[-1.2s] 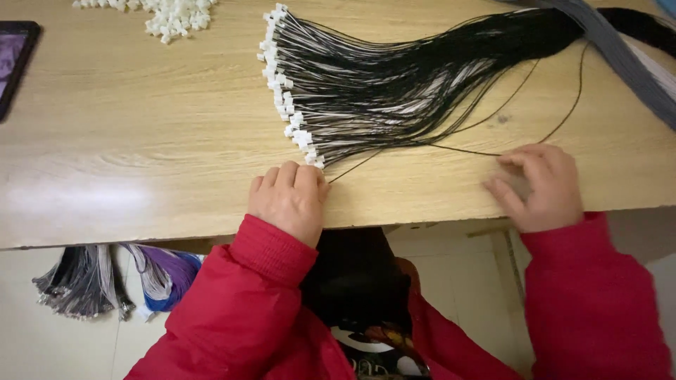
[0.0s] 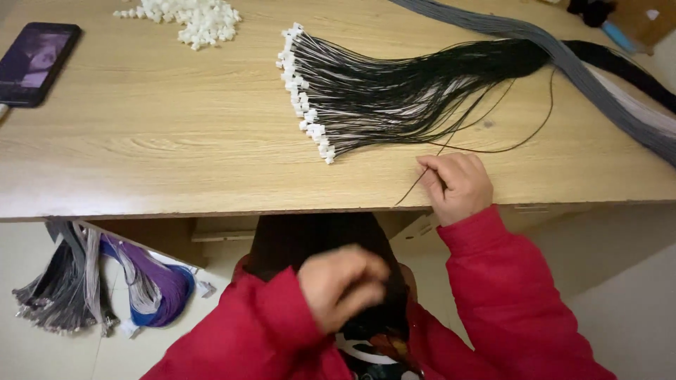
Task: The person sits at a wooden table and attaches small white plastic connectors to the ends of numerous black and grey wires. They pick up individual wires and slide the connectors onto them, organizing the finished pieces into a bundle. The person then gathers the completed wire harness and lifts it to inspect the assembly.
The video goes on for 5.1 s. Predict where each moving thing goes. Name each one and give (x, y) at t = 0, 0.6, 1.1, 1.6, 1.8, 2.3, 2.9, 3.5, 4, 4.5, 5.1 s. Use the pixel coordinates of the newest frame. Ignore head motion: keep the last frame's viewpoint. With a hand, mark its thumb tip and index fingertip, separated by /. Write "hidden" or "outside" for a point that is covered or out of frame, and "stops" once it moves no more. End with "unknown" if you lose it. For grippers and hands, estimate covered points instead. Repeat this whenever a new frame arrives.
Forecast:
black wire bundle with white connectors: (475, 66) (475, 66) (475, 66) (475, 66) (475, 66) (475, 66) (456, 97) (474, 99) (476, 104) (478, 102) (544, 54)
single black wire: (454, 133) (483, 118) (624, 106) (560, 83) (507, 88) (516, 25) outside (475, 7) (454, 18) (464, 44) outside
right hand: (422, 167)/(421, 162) (439, 158)/(434, 158) outside (512, 121)/(512, 103) (494, 125)/(478, 114) (615, 81)/(618, 63) (663, 104)/(659, 107) outside outside outside outside

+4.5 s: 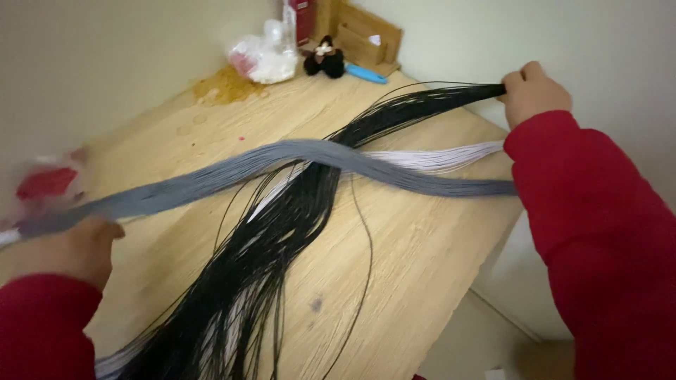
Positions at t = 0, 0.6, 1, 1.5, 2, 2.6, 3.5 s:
black wire bundle with white connectors: (303, 206) (313, 199) (341, 184) (399, 98) (309, 175) (308, 187) (307, 191)
single black wire: (238, 190) (348, 126) (434, 62) (414, 59) (349, 101) (338, 104) (312, 111)
left hand: (91, 240)/(117, 236) (266, 170)/(269, 156) (373, 170)/(393, 161) (428, 123)/(437, 107) (452, 114)/(453, 111) (450, 125)/(455, 115) (431, 155)/(419, 146)
right hand: (506, 93)/(511, 87) (550, 48)/(531, 43) (547, 66)/(562, 54) (533, 78)/(599, 67) (495, 110)/(534, 106) (484, 112)/(520, 110) (458, 133)/(471, 135)

